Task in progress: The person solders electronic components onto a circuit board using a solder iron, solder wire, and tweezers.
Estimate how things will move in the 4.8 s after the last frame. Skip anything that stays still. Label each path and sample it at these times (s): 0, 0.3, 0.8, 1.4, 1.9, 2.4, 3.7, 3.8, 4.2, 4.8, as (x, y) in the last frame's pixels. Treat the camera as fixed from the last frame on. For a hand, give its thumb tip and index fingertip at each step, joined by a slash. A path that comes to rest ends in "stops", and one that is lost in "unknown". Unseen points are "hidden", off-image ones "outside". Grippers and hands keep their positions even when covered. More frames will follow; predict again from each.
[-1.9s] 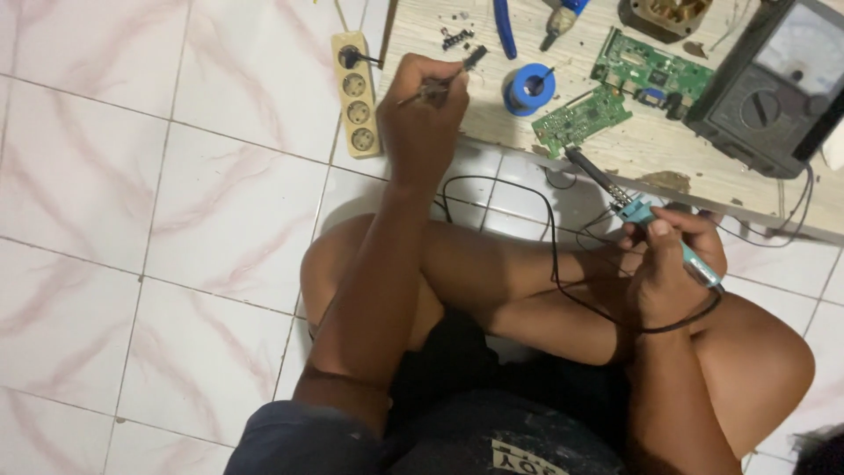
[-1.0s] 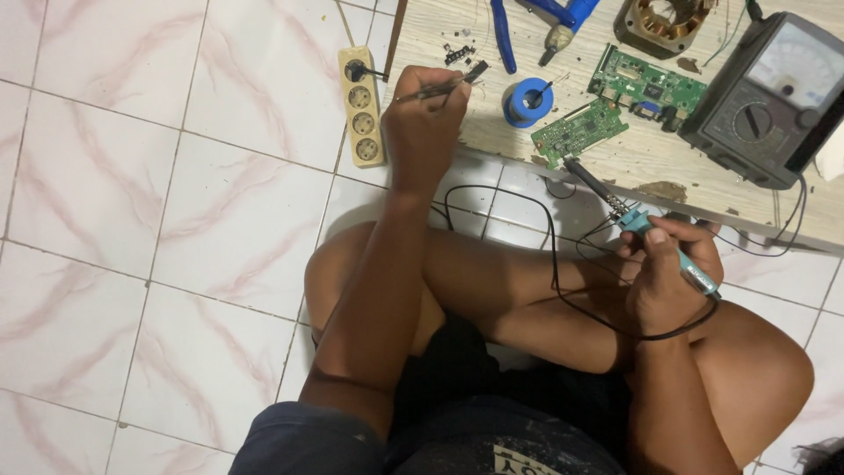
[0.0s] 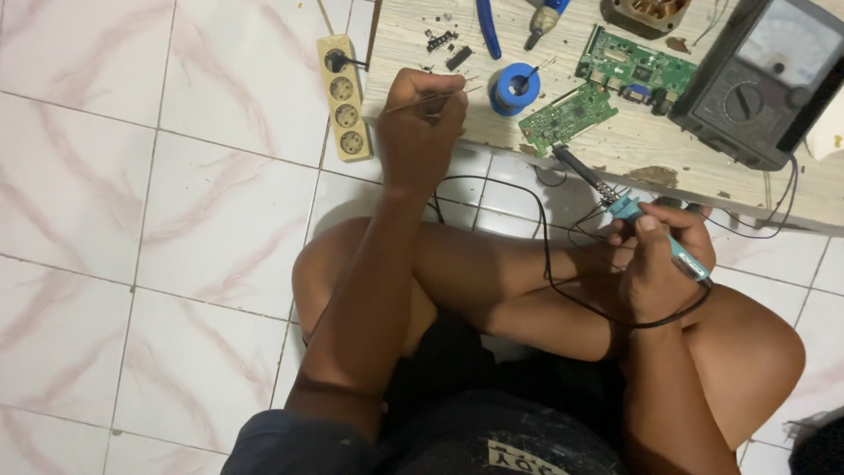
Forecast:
metal tweezers: (430, 99) (419, 98) (414, 97) (493, 157) (504, 158) (512, 159) stops
left hand: (460, 94)/(454, 86) (451, 91)/(446, 82) (447, 86)/(440, 82) (525, 152)/(521, 142) (529, 155)/(528, 148) (534, 156)/(531, 153) stops

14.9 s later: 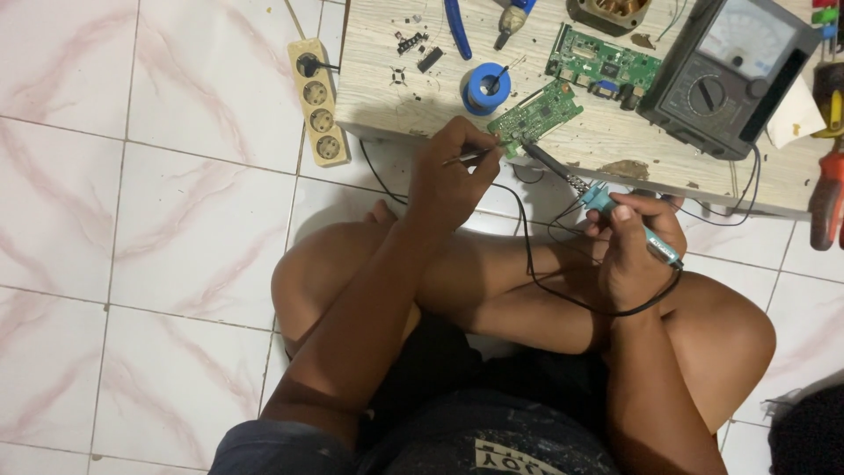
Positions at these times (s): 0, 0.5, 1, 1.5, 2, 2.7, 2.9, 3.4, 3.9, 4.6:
light blue soldering iron: (596, 199) (598, 197) (598, 201) (597, 199) (596, 200) (595, 204) (593, 204) (590, 206) (581, 210) (579, 210)
metal tweezers: (471, 156) (472, 154) (429, 135) (459, 87) (446, 114) (460, 135) (461, 134) stops
blue solder wire spool: (487, 88) (487, 88) (487, 88) (485, 87) (468, 124) (482, 140) stops
left hand: (498, 150)/(493, 148) (500, 150)/(494, 148) (453, 120)/(462, 127) (491, 106)/(473, 65) (482, 136)/(473, 115) (488, 157)/(483, 133) (488, 155)/(483, 132) (492, 155)/(484, 130) stops
right hand: (621, 206)/(615, 198) (620, 206)/(615, 199) (620, 207)/(614, 199) (624, 208)/(616, 207) (622, 206)/(616, 205) (621, 209)/(616, 206) (619, 212)/(614, 207) (611, 215)/(610, 211) (590, 229)/(596, 218) (587, 226)/(591, 216)

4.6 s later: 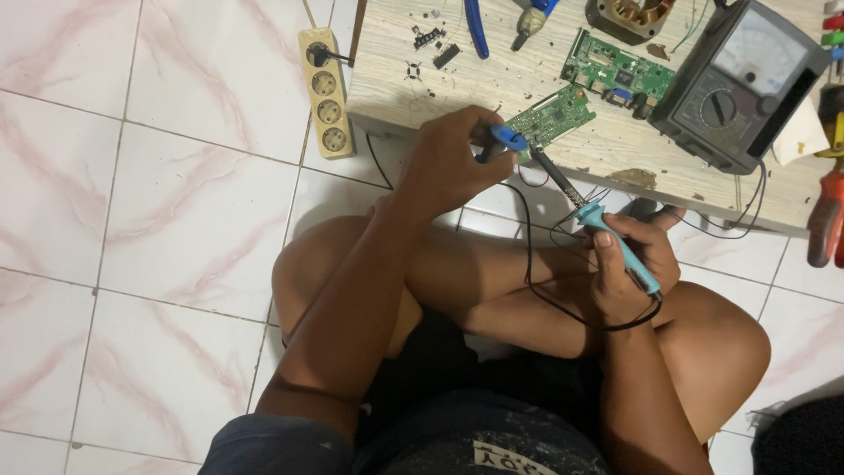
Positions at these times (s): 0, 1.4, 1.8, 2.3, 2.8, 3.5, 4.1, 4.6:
metal tweezers: (484, 133) (479, 95) (489, 112) (496, 139) (505, 148) stops
blue solder wire spool: (505, 140) (482, 88) stops
left hand: (513, 158)/(501, 129) (487, 107)/(515, 104) (495, 119)/(503, 105) (508, 140)/(516, 129) (522, 146)/(530, 137) stops

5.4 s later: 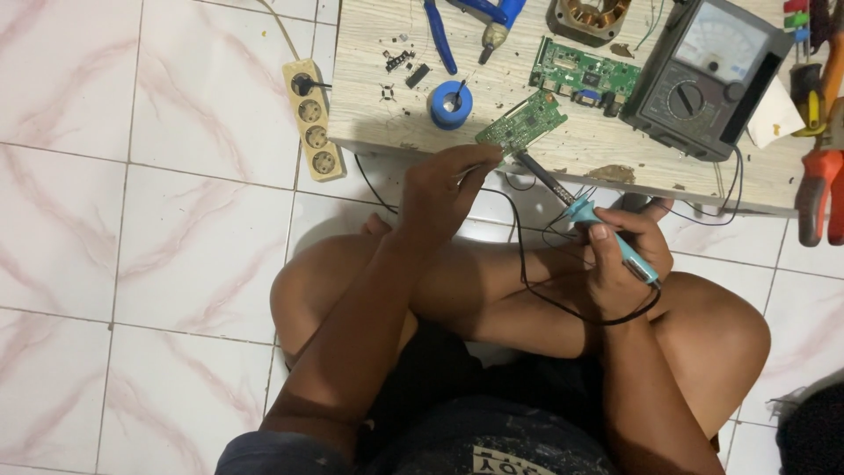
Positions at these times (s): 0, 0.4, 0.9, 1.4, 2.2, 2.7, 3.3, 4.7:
light blue soldering iron: (583, 211) (588, 214) (586, 212) (575, 224) (572, 236) (573, 233) (575, 231) (578, 228)
metal tweezers: (475, 166) (403, 123) (357, 105) (389, 113) (357, 101) (372, 89) (370, 94) (386, 99)
left hand: (491, 159)/(498, 151) (430, 123)/(426, 112) (384, 104)/(385, 89) (418, 111)/(415, 97) (369, 101)/(361, 137) (390, 95)/(390, 87) (388, 95)/(388, 92) (399, 99)/(401, 92)
right hand: (596, 224)/(597, 212) (607, 226)/(609, 217) (609, 224)/(608, 217) (598, 240)/(599, 229) (593, 246)/(596, 241) (596, 245)/(597, 235) (598, 241)/(596, 234) (601, 239)/(600, 232)

